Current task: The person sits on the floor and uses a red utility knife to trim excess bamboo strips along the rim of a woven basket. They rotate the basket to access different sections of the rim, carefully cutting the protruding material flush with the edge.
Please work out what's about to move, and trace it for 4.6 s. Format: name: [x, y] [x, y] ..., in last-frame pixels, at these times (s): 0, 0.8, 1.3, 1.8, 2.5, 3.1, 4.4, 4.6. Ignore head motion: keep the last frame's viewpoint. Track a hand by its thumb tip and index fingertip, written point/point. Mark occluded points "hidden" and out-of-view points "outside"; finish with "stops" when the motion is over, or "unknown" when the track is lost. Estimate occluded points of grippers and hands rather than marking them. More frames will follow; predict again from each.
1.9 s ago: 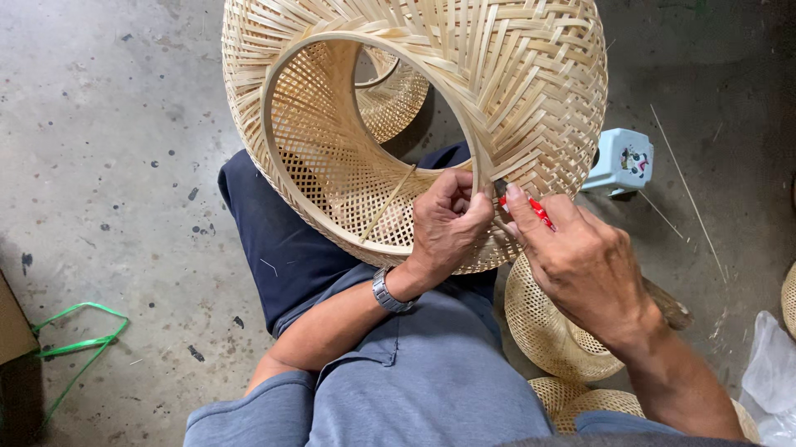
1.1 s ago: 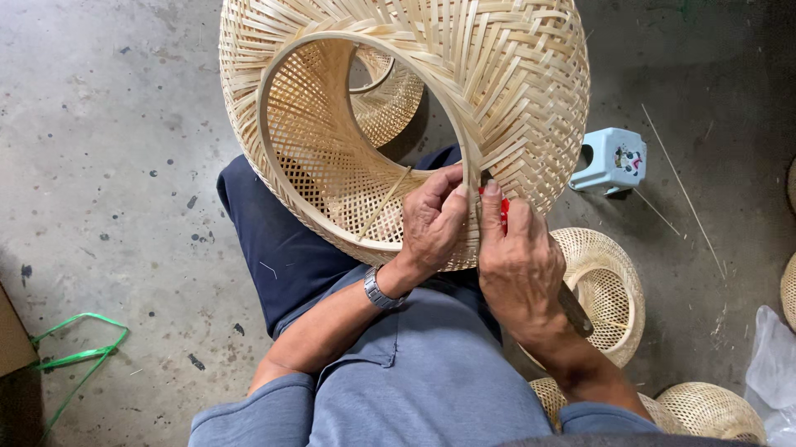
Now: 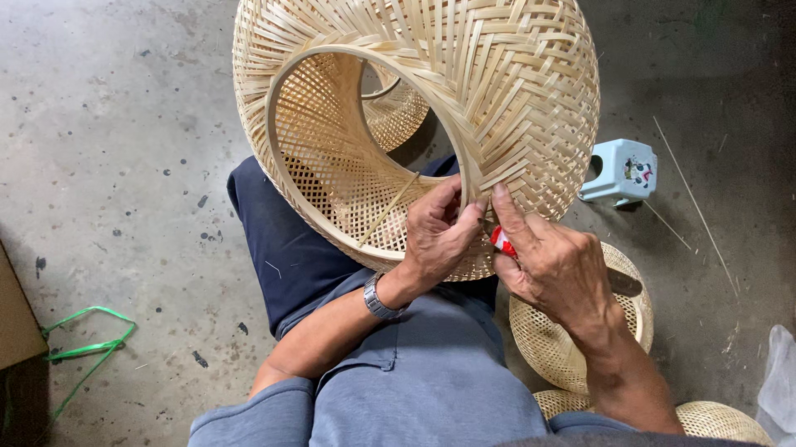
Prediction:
woven bamboo basket: [417, 122] [421, 120] [421, 122] [420, 123] [421, 123] [425, 121] [447, 134] [449, 132]
red knife with wooden handle: [512, 243] [530, 220] [527, 219] [530, 221] [531, 221] [523, 211] [596, 222] [595, 224]
left hand: [481, 203]/[483, 178] [482, 206]/[485, 172] [483, 206]/[484, 173] [483, 205]/[485, 171] [481, 205]/[483, 168] [478, 209]/[485, 177] [493, 176]/[493, 176] [499, 178]/[500, 159]
right hand: [510, 249]/[501, 184] [504, 231]/[499, 186] [508, 228]/[501, 188] [508, 228]/[497, 186] [511, 223]/[496, 182] [498, 224]/[488, 189] [553, 213]/[582, 158] [553, 216]/[584, 161]

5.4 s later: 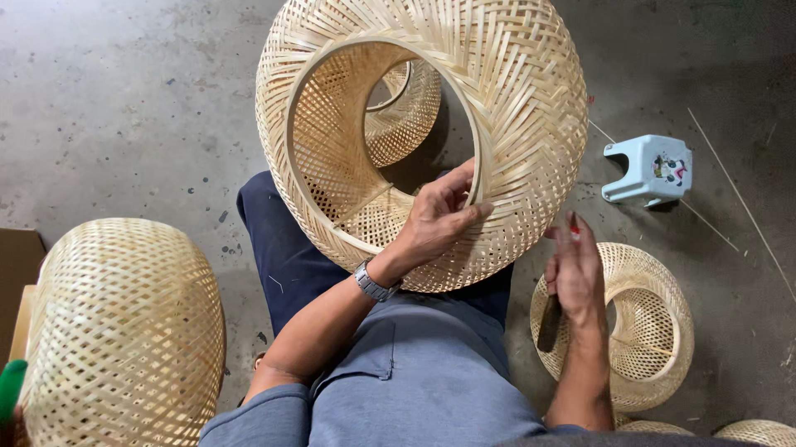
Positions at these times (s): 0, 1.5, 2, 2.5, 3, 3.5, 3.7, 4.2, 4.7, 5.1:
woven bamboo basket: [422, 134] [428, 140] [430, 141] [431, 141] [431, 140] [448, 143] [460, 136] [424, 128] [457, 120] [445, 135]
red knife with wooden handle: [572, 236] [528, 222] [533, 216] [536, 212] [528, 214] [539, 222] [540, 223] [554, 202] [544, 216] [528, 212]
left hand: [490, 207]/[494, 164] [490, 212]/[493, 191] [492, 211]/[495, 197] [493, 212]/[498, 197] [494, 213]/[500, 186] [502, 215]/[506, 186] [510, 215]/[512, 183] [505, 205]/[509, 180] [510, 208]/[513, 183] [492, 207]/[496, 181]
right hand: [565, 228]/[569, 212] [522, 238]/[537, 215] [531, 219]/[532, 210] [537, 216]/[536, 209] [525, 225]/[530, 211] [535, 231]/[537, 211] [533, 233]/[538, 213] [552, 217]/[558, 207] [536, 228]/[543, 203] [528, 226]/[535, 209]

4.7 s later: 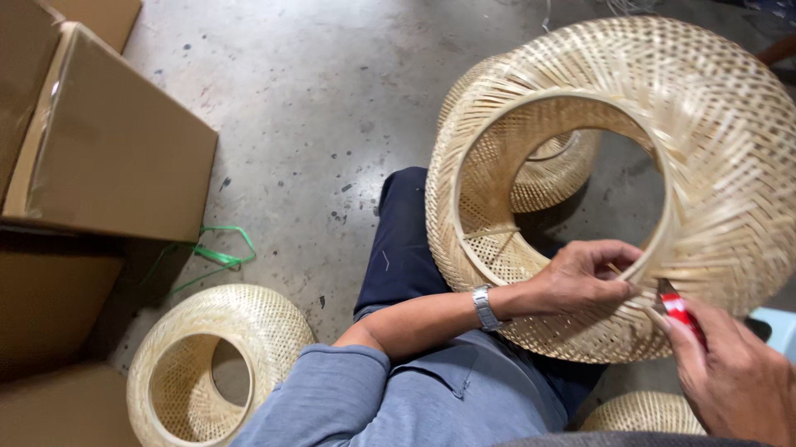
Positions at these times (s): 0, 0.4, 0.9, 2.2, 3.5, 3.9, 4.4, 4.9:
woven bamboo basket: [616, 186] [600, 194] [590, 191] [584, 183] [581, 187] stops
red knife with wooden handle: [680, 313] [670, 300] [652, 300] [645, 289] [657, 294] [664, 291] [697, 324] [670, 318]
left hand: [635, 290]/[646, 268] [618, 280]/[632, 258] [620, 277]/[632, 252] [618, 279]/[629, 259] [616, 272]/[614, 266] [618, 273]/[611, 267] [616, 284]/[625, 268] [613, 282]/[617, 273]
right hand: [665, 320]/[684, 300] [665, 312]/[679, 301] [644, 317]/[665, 308] [662, 317]/[673, 301] [648, 309]/[661, 297] [661, 305]/[660, 296] [644, 312]/[685, 270] [632, 307]/[651, 275]

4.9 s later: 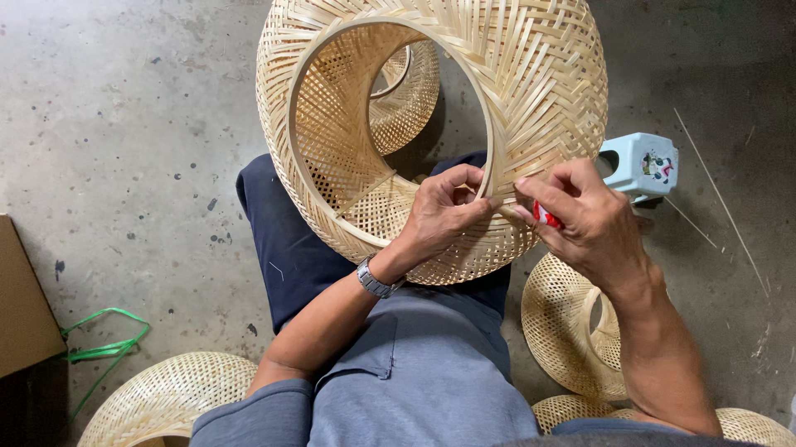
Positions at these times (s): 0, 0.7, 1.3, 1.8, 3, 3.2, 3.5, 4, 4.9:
red knife with wooden handle: [549, 216] [537, 226] [534, 223] [537, 207] [554, 210] [533, 220] [592, 216] [548, 224] [544, 221]
left hand: [493, 201]/[495, 190] [492, 201]/[493, 195] [492, 200]/[491, 195] [493, 204]/[492, 196] [490, 193]/[499, 159] [495, 181]/[499, 145] [496, 185]/[495, 135] [490, 191]/[489, 143] [475, 160]/[486, 127]
right hand: [517, 218]/[519, 183] [530, 220]/[522, 184] [529, 222]/[521, 183] [508, 215]/[513, 184] [520, 212]/[531, 165] [526, 218]/[519, 171] [556, 189]/[575, 154] [507, 222]/[523, 181] [508, 230]/[522, 191]

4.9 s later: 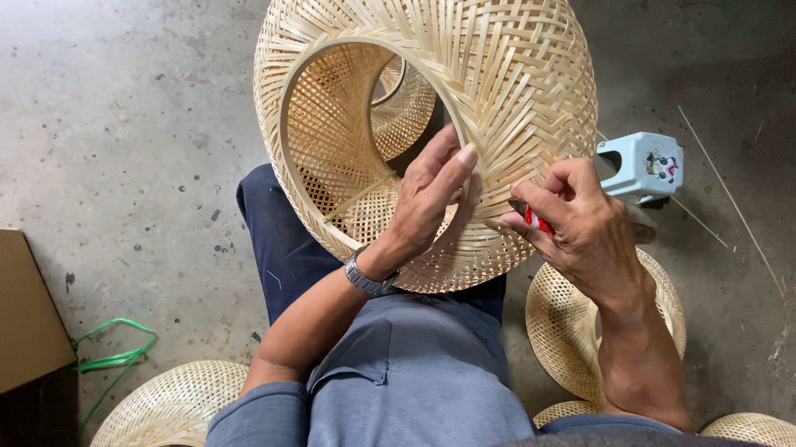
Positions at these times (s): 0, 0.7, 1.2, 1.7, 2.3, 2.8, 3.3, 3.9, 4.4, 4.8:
woven bamboo basket: [425, 132] [424, 107] [422, 113] [423, 112] [433, 111] [432, 112] [431, 101] stops
red knife with wooden handle: [539, 220] [570, 209] [537, 191] [520, 200] [564, 214] [551, 199] [532, 188] [525, 174] [515, 167] [507, 168]
left hand: [467, 161]/[479, 129] [445, 154]/[444, 101] [438, 168]/[438, 117] [449, 180]/[440, 124] [429, 180]/[416, 120] [451, 183]/[397, 124] [461, 174]/[366, 117] [461, 166]/[362, 114] [464, 154]/[370, 114] [455, 150]/[365, 123]
right hand: [503, 230]/[516, 191] [526, 219]/[557, 149] [493, 211]/[529, 134] [474, 219]/[509, 141] [517, 197]/[534, 166] [505, 181]/[525, 150] [489, 173]/[509, 144] [487, 163]/[508, 139] [484, 162]/[504, 144] [480, 159]/[493, 136]

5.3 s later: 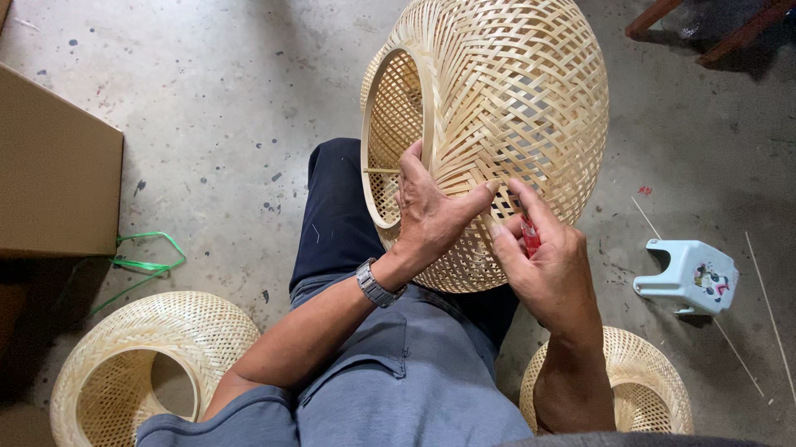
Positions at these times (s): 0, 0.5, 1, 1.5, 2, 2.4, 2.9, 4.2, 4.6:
woven bamboo basket: [485, 137] [483, 137] [489, 135] [481, 139] [479, 140] [477, 142] [474, 137] [463, 129] [481, 139]
red knife with wooden handle: [530, 236] [527, 238] [542, 232] [557, 227] [550, 220] [571, 205] [560, 226] [563, 222] [574, 226]
left hand: [490, 187]/[418, 141] [489, 188]/[422, 135] [478, 180]/[454, 147] [497, 194]/[468, 150] [499, 199]/[470, 153] [498, 200]/[468, 155] [498, 200]/[467, 153] [494, 199]/[463, 153] [495, 201]/[471, 153]
right hand: [498, 229]/[510, 183] [489, 231]/[504, 187] [601, 225]/[589, 184] [543, 236]/[569, 175] [541, 231]/[550, 176] [557, 207]/[567, 168] [543, 237]/[576, 175] [534, 231]/[528, 185] [540, 236]/[531, 197]

